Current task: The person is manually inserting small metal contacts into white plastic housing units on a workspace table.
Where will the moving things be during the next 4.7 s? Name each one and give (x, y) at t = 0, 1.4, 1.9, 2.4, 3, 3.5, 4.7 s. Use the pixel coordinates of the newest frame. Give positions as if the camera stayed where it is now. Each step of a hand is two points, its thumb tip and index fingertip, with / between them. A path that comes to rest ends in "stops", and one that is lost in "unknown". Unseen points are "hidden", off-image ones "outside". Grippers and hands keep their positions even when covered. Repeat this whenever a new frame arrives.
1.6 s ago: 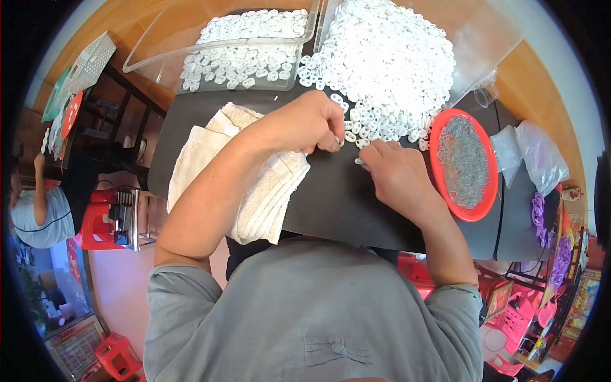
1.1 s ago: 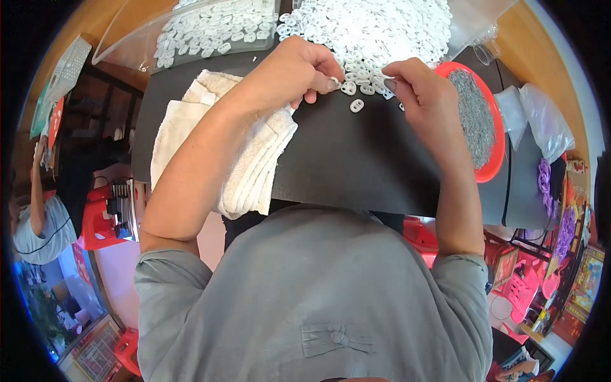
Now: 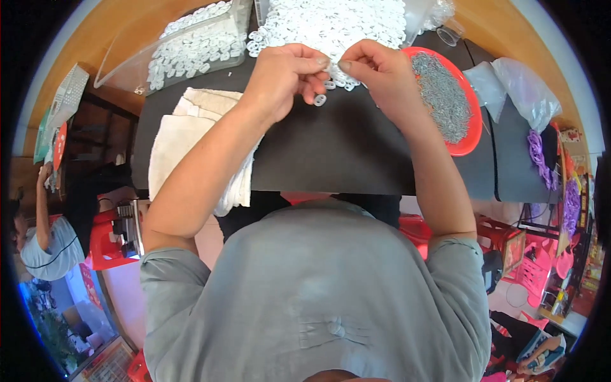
white oval plastic housing: (334, 66) (338, 79) (339, 95) (340, 91) (342, 102) (339, 93) hidden
left hand: (325, 60)/(327, 65) (333, 77)/(341, 73) (336, 91)/(348, 88) (338, 92)/(348, 87) (344, 97)/(352, 95) (339, 79)/(341, 88) (326, 91)/(328, 86)
right hand: (350, 64)/(350, 66) (416, 91)/(420, 88) (427, 102)/(429, 98) (427, 98)/(426, 92) (407, 92)/(405, 80) (356, 78)/(346, 64) (384, 50)/(381, 47)

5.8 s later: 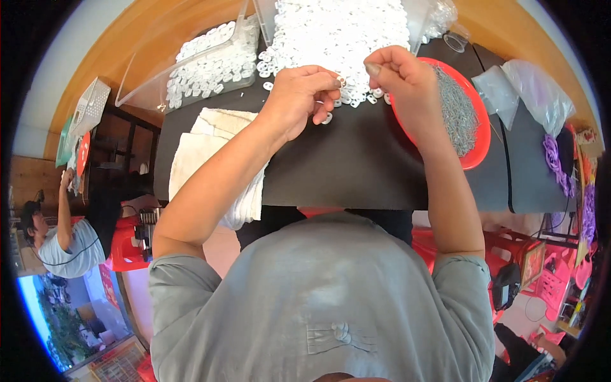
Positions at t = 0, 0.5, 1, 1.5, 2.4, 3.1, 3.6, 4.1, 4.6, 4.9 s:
white oval plastic housing: (341, 82) (341, 83) (344, 85) (343, 85) (336, 88) (333, 92) (331, 87) (333, 90) (332, 83) (334, 85)
left hand: (338, 83)/(341, 86) (334, 79)/(338, 84) (335, 86)/(338, 89) (334, 84)/(339, 89) (329, 84)/(332, 90) stops
right hand: (370, 67)/(368, 67) (349, 79)/(349, 82) (348, 77)/(346, 77) (349, 77)/(347, 78) (344, 86)/(341, 85) (342, 89)/(342, 84) (340, 86)/(342, 80) (338, 88)/(340, 85) (340, 82)/(339, 76) (344, 86)/(343, 79)

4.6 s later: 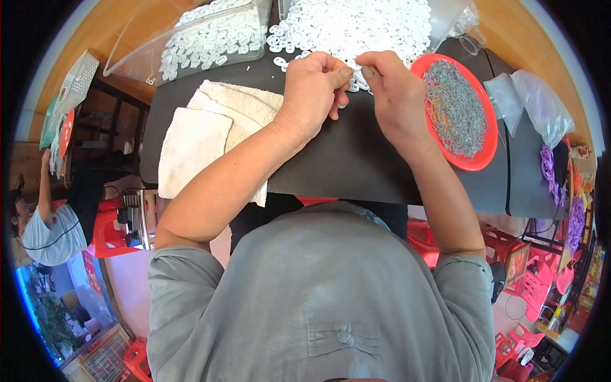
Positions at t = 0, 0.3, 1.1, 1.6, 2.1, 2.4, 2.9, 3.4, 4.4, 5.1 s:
white oval plastic housing: (354, 67) (354, 69) (353, 74) (355, 73) (338, 60) hidden hidden hidden hidden hidden
white oval plastic housing: hidden hidden hidden hidden (341, 101) (342, 104) (368, 71) (375, 64) (371, 80) (366, 90)
left hand: (350, 69)/(349, 76) (353, 71)/(351, 77) (351, 72)/(350, 79) (351, 72)/(350, 78) (337, 58)/(337, 65) (334, 57)/(334, 63) (342, 58)/(341, 63) unknown
right hand: (363, 68)/(362, 61) (365, 72)/(365, 65) (357, 73)/(358, 79) (361, 69)/(356, 77) (357, 72)/(355, 76) (350, 104)/(352, 98) (368, 69)/(367, 78) (380, 59)/(374, 67) (381, 70)/(376, 81) (374, 81)/(373, 94)

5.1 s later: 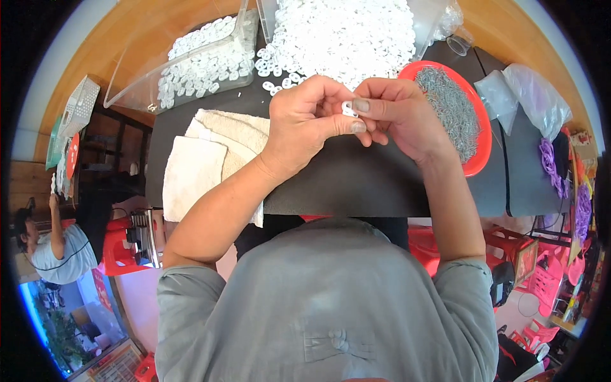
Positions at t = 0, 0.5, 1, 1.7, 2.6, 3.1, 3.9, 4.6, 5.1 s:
white oval plastic housing: (348, 109) (343, 108) (351, 85) (341, 90) (350, 121) (345, 96) hidden hidden hidden
white three-hole plastic piece: hidden hidden hidden hidden hidden hidden hidden (324, 107) (314, 122)
left hand: (361, 121)/(355, 99) (357, 125)/(346, 108) (349, 91)/(341, 85) (337, 93)/(337, 99) (327, 89)/(328, 97) (340, 94)/(337, 103) (305, 65)/(307, 76) (298, 60)/(298, 73) (300, 61)/(302, 74)
right hand: (356, 98)/(357, 111) (351, 102)/(350, 114) (360, 77)/(358, 88) (350, 86)/(347, 91) (356, 117)/(360, 116) (354, 94)/(352, 94) (365, 86)/(367, 83) (341, 111)/(329, 102) (348, 106)/(342, 97)

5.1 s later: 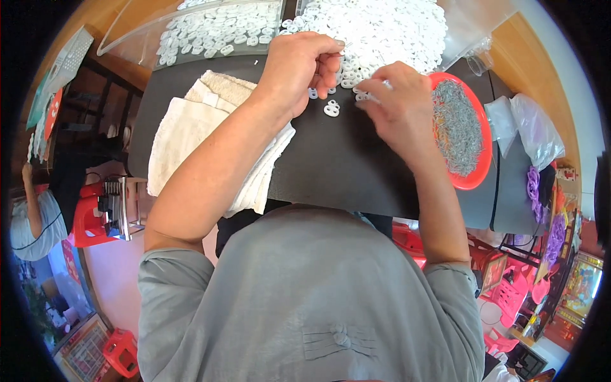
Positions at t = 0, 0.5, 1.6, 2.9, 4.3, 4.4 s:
white oval plastic housing: (362, 95) (372, 104) (392, 79) (376, 89) (381, 93) (382, 95)
right hand: (370, 101)/(368, 90) (381, 108)/(380, 101) (398, 79)/(389, 82) (388, 85)/(378, 93) (396, 88)/(388, 99) (396, 91)/(388, 102)

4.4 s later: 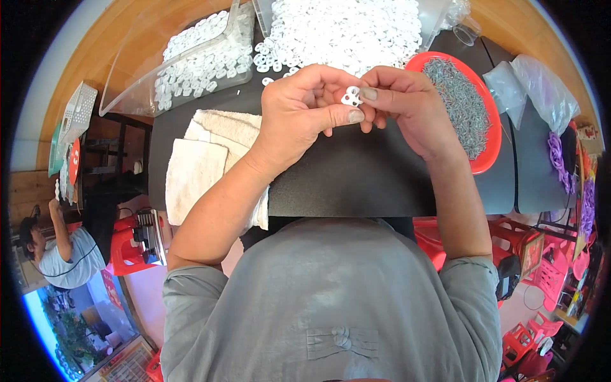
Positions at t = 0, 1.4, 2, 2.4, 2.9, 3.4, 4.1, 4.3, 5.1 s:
left hand: (358, 114)/(354, 84) (240, 3)/outside (279, 95)/(281, 85) (292, 102)/(289, 94) (295, 92)/(291, 89) (293, 101)/(297, 95) (293, 110)/(295, 105) (291, 112)/(292, 107) (287, 113)/(287, 104)
right hand: (363, 88)/(361, 101) (421, 82)/(424, 78) (430, 97)/(430, 94) (429, 87)/(430, 84) (443, 98)/(441, 95) (311, 11)/(308, 6) (329, 23)/(323, 19) (338, 28)/(330, 24) (328, 41)/(307, 30)

